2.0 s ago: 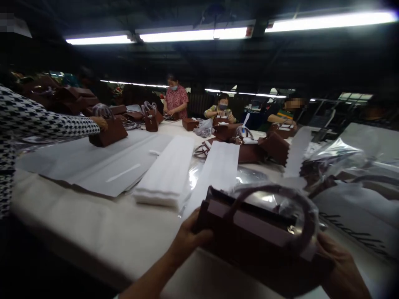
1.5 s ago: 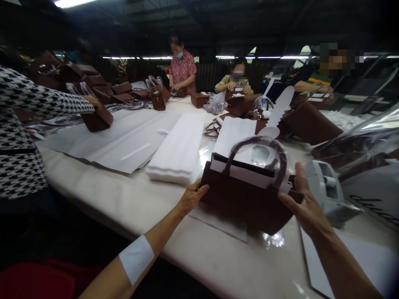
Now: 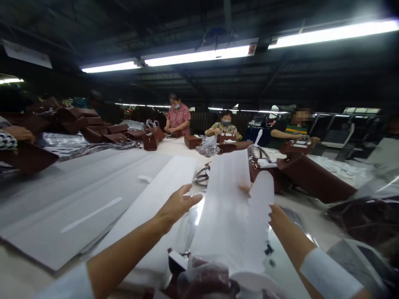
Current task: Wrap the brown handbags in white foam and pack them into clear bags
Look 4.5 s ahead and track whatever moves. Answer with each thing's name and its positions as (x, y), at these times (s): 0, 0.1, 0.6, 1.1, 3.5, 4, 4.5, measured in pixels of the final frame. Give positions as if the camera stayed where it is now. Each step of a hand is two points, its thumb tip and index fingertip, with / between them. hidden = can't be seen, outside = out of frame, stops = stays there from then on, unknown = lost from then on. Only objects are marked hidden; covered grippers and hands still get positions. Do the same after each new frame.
brown handbag: (206, 284) (206, 284) (206, 284) (206, 284) outside outside outside
white foam sheet: hidden (225, 197) (221, 187) (273, 237) hidden hidden (214, 276)
left hand: (202, 193)/(194, 184) (215, 186)/(196, 172) (225, 192)/(229, 192) outside unknown

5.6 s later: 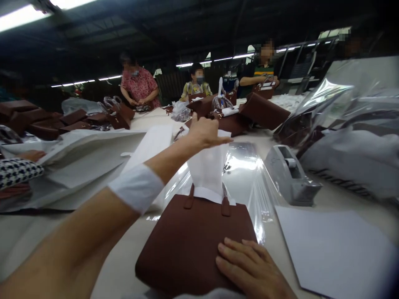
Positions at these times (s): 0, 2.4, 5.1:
white foam sheet: (207, 162) (232, 178) hidden
left hand: (226, 145)/(215, 134) (236, 185)/(237, 184) unknown
right hand: (234, 285)/(216, 261) outside/(216, 261) (320, 187)/(328, 191)

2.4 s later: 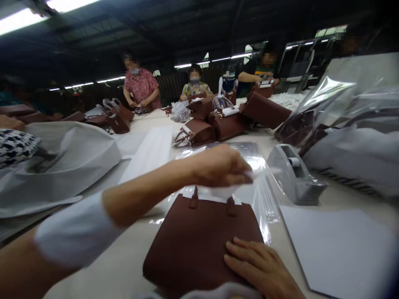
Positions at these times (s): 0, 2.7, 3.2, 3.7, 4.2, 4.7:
brown handbag: (199, 241) hidden (211, 254) (200, 252) (200, 256) (209, 255)
white foam sheet: (240, 179) hidden (198, 240) (192, 245) (196, 245) (202, 243)
right hand: outside/(225, 264) (328, 186)/(336, 190) (327, 240)/(332, 244) outside outside outside/(273, 298)

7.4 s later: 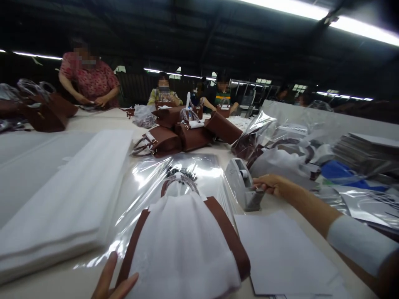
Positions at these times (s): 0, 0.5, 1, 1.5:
brown handbag: hidden hidden (172, 268) (160, 268)
white foam sheet: hidden hidden (169, 262) (161, 264)
right hand: (253, 174)/(255, 179) (261, 207)/(268, 213) outside outside

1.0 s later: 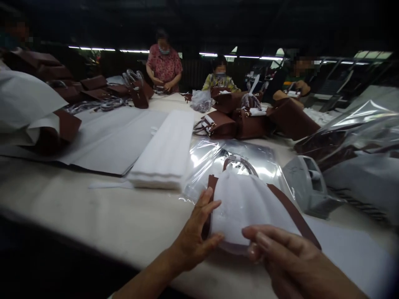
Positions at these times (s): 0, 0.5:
brown handbag: (252, 212) (244, 208)
left hand: (221, 236)/(219, 202) (220, 236)/(230, 230)
right hand: (256, 236)/(243, 238) (224, 235)/(226, 243)

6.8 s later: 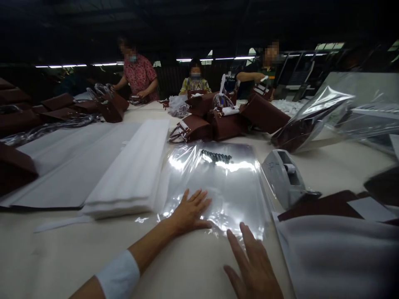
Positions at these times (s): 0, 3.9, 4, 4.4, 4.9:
clear plastic bag with black logo: (213, 184) (181, 170) (178, 176) (205, 209) (206, 205)
right hand: (231, 251)/(227, 227) (249, 222)/(241, 209) (253, 227)/(244, 215) (249, 254)/(240, 238) (245, 246)/(240, 245)

